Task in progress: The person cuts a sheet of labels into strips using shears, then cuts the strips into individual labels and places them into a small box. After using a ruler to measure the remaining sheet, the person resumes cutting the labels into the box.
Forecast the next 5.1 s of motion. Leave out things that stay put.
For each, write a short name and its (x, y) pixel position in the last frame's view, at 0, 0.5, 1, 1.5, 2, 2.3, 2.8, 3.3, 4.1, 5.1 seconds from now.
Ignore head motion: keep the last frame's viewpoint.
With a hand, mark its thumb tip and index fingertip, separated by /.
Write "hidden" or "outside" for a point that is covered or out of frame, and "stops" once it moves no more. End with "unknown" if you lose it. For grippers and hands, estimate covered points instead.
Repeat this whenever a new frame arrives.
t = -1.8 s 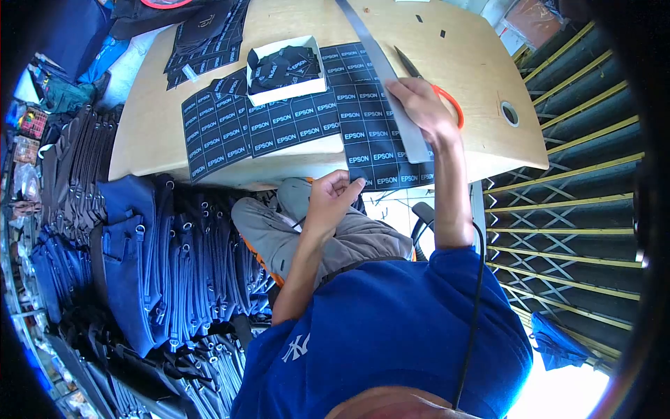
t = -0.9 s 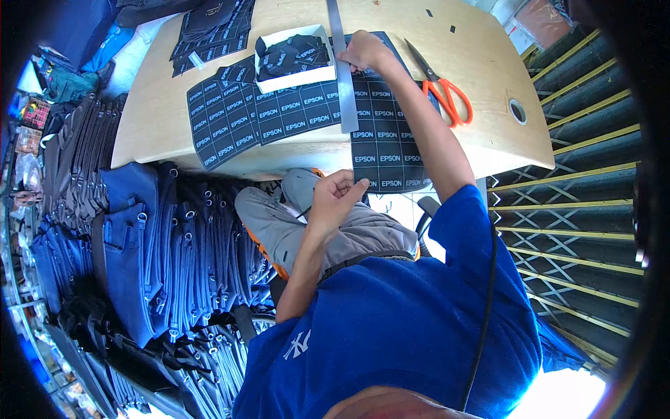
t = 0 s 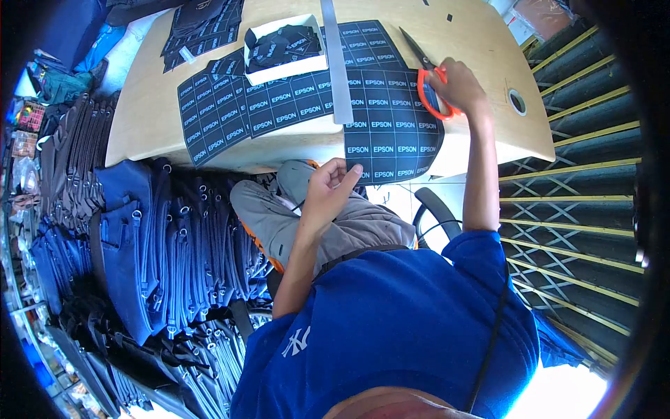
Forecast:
orange-handled shears: (429, 67) (432, 69) (458, 153) (419, 242) (395, 233) (393, 243) (386, 230) (397, 241) (382, 220) (377, 216)
left hand: (361, 169)/(355, 178) (359, 162)/(357, 157) (365, 170)/(362, 165) (368, 174)/(366, 170) (363, 176)/(363, 175) (365, 176)/(363, 177) (363, 176)/(361, 175) (361, 178)/(361, 175) (367, 180)/(366, 177) (370, 181)/(368, 180)
right hand: (427, 75)/(445, 71) (431, 91)/(448, 86) (445, 176)/(445, 171) (422, 277)/(427, 266) (393, 258)/(394, 253) (389, 266)/(399, 260) (379, 253)/(378, 244) (393, 260)/(389, 253) (380, 243)/(369, 233) (370, 237)/(365, 232)

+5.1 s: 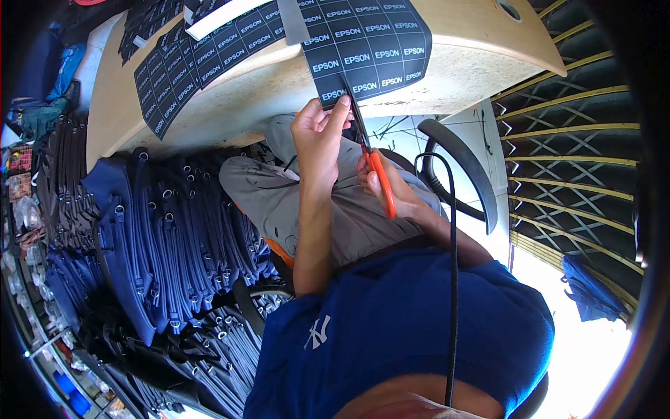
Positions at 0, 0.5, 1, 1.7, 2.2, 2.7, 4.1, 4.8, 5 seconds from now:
orange-handled shears: (367, 147) (367, 147) (367, 149) (365, 146) (361, 134) (361, 123) stops
left hand: (346, 101)/(345, 103) (346, 101)/(345, 102) (347, 100)/(347, 100) (343, 97)/(343, 97) (345, 99)/(345, 98) (346, 99)/(345, 99) (325, 56)/(328, 58) (325, 53)/(329, 57) (327, 54)/(330, 53)
right hand: (364, 175)/(360, 173) (360, 167)/(360, 174) (359, 168)/(362, 175) (358, 173)/(360, 172) (355, 161)/(356, 163) (352, 144)/(353, 147) (351, 152)/(359, 153) stops

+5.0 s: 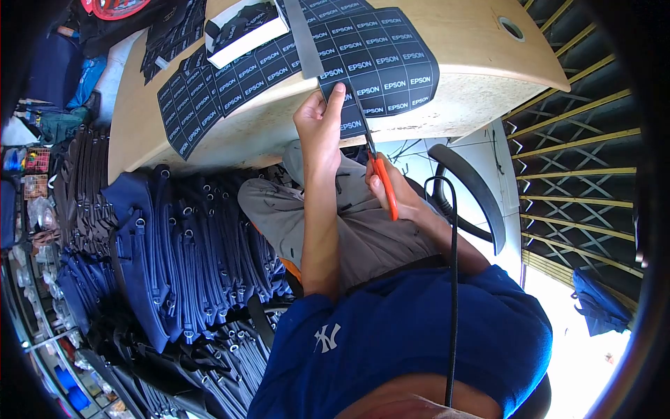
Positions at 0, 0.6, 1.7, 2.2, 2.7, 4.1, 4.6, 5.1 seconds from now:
orange-handled shears: (374, 152) (370, 143) (370, 141) (374, 137) (370, 119) (429, 141) (445, 84) (482, 92)
black EPSON label sheets: (377, 63) (377, 63) (377, 61) (379, 60) (375, 56) (374, 57) (378, 71) (387, 99)
left hand: (340, 88)/(343, 86) (341, 85)/(344, 86) (340, 83)/(344, 82) (338, 78)/(343, 78) (339, 80)/(343, 83) (347, 98)/(353, 101) (351, 112)/(354, 117) (352, 124)/(355, 124)
right hand: (365, 179)/(371, 176) (366, 167)/(369, 169) (362, 151)/(366, 181) (376, 145)/(366, 172) (373, 123)/(378, 166) (394, 163)/(407, 159) (406, 91)/(442, 98) (435, 101)/(454, 107)

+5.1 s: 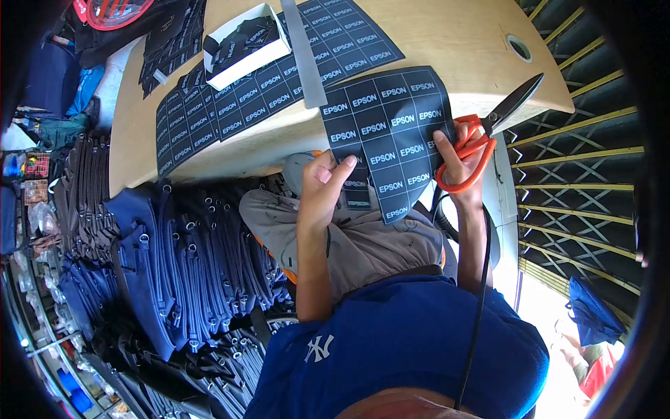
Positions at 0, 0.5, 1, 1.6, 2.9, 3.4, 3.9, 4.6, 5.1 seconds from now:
orange-handled shears: (486, 126) (502, 145) (489, 160) (426, 215) (401, 200) (400, 181) (399, 145) (397, 107) (405, 109)
black EPSON label sheets: (389, 131) (401, 142) (412, 107) (388, 83) (441, 123) (460, 152) (451, 107) (438, 69) (421, 44)
left hand: (353, 156)/(356, 155) (365, 145)/(365, 142) (372, 123)/(369, 117) (377, 100)/(372, 95) (370, 112)/(365, 97) (369, 88)/(363, 81) (378, 59)/(373, 56) (372, 31)/(369, 38) (375, 26)/(369, 25)
right hand: (437, 133)/(456, 139) (448, 153)/(464, 153) (442, 177)/(474, 148) (445, 266)/(419, 240) (403, 234)/(380, 199) (399, 216)/(394, 177) (395, 164)/(391, 165) (395, 119)/(390, 120) (411, 126)/(401, 141)

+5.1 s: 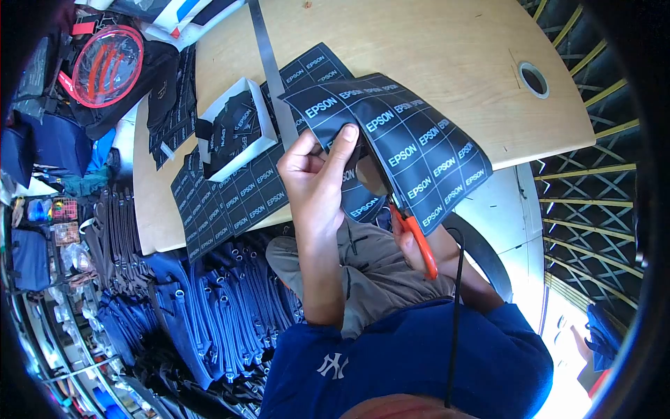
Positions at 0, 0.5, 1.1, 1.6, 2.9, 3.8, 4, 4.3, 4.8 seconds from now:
orange-handled shears: (398, 204) (400, 202) (398, 198) (401, 206) (404, 199) (393, 185) (393, 183) (388, 173) (373, 102)
black EPSON label sheets: (408, 141) (440, 169) (418, 158) (411, 153) (418, 154) (417, 134) (419, 145) (421, 146) (434, 89)
left hand: (352, 130)/(347, 125) (362, 139)/(359, 136) (357, 136)/(354, 132) (336, 123)/(335, 116) (346, 108)/(344, 114) (342, 108)/(338, 116) (346, 108)/(341, 116) (344, 103)/(341, 103) (299, 75)/(289, 98)
right hand: (398, 237)/(396, 231) (390, 233)/(394, 224) (391, 217)/(384, 206) (388, 225)/(390, 200) (394, 217)/(393, 204) (391, 203)/(384, 189) (400, 214)/(375, 196) (390, 190)/(374, 211) (386, 97)/(372, 154)

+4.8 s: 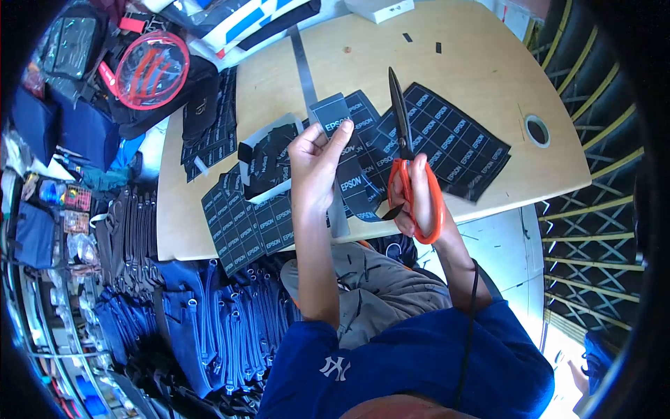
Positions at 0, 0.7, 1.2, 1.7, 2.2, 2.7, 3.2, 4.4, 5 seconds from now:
orange-handled shears: (406, 155) (403, 182) (431, 160) (454, 146) (407, 208) (397, 209) (397, 217) (421, 290) (420, 291)
black EPSON label strip: (343, 152) (316, 175) (321, 112) (382, 126) stops
black EPSON label strip: (364, 173) (327, 169) (373, 177) (397, 181) (353, 216) (366, 223) (364, 227) (376, 229) (376, 228)
left hand: (349, 124)/(339, 143) (301, 165)/(303, 158) (308, 93)/(320, 91) (354, 148)/(371, 170) (344, 182)/(344, 188) (347, 221)/(322, 200) (374, 268)/(378, 263) (395, 262)/(394, 257) (394, 261)/(393, 256)
right hand: (418, 153)/(401, 196) (354, 214)/(379, 188) (391, 182)/(415, 186) (410, 168)/(436, 177) (373, 232)/(389, 225) (378, 243)/(399, 235) (377, 250)/(398, 245) (417, 311)/(417, 310) (413, 311)/(415, 313)

